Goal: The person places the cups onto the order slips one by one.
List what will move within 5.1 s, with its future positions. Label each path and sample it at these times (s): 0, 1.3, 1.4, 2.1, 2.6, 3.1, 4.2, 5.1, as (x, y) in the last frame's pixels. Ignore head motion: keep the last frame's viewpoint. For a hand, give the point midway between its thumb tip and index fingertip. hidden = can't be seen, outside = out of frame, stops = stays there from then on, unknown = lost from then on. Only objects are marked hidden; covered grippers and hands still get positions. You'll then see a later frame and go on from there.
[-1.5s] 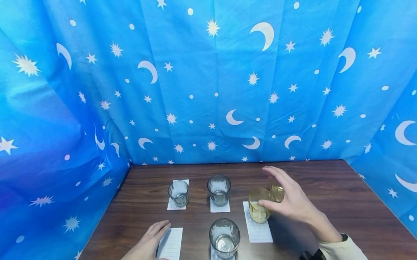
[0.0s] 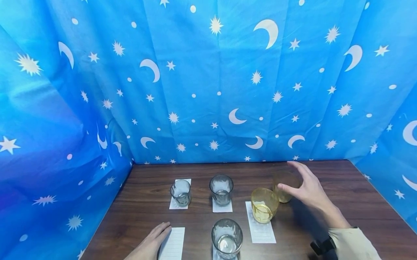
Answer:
smooth amber glass cup: (285, 186) (285, 186) (285, 186) (285, 185) (285, 185) (286, 184) (286, 174) (279, 167)
right hand: (286, 174) (285, 179) (285, 179) (286, 179) (286, 179) (288, 176) (288, 167) (278, 161)

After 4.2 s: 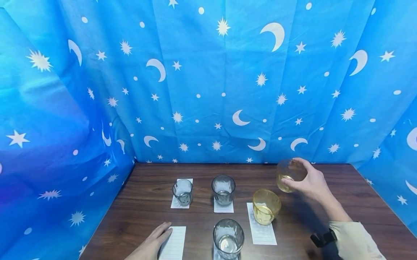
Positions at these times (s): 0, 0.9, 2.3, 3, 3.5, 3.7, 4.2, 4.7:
smooth amber glass cup: (290, 176) (281, 168) (250, 168) (234, 174) (219, 184) (213, 189) (202, 198) (194, 207)
right hand: (291, 170) (280, 163) (249, 165) (233, 173) (217, 183) (211, 188) (200, 198) (192, 208)

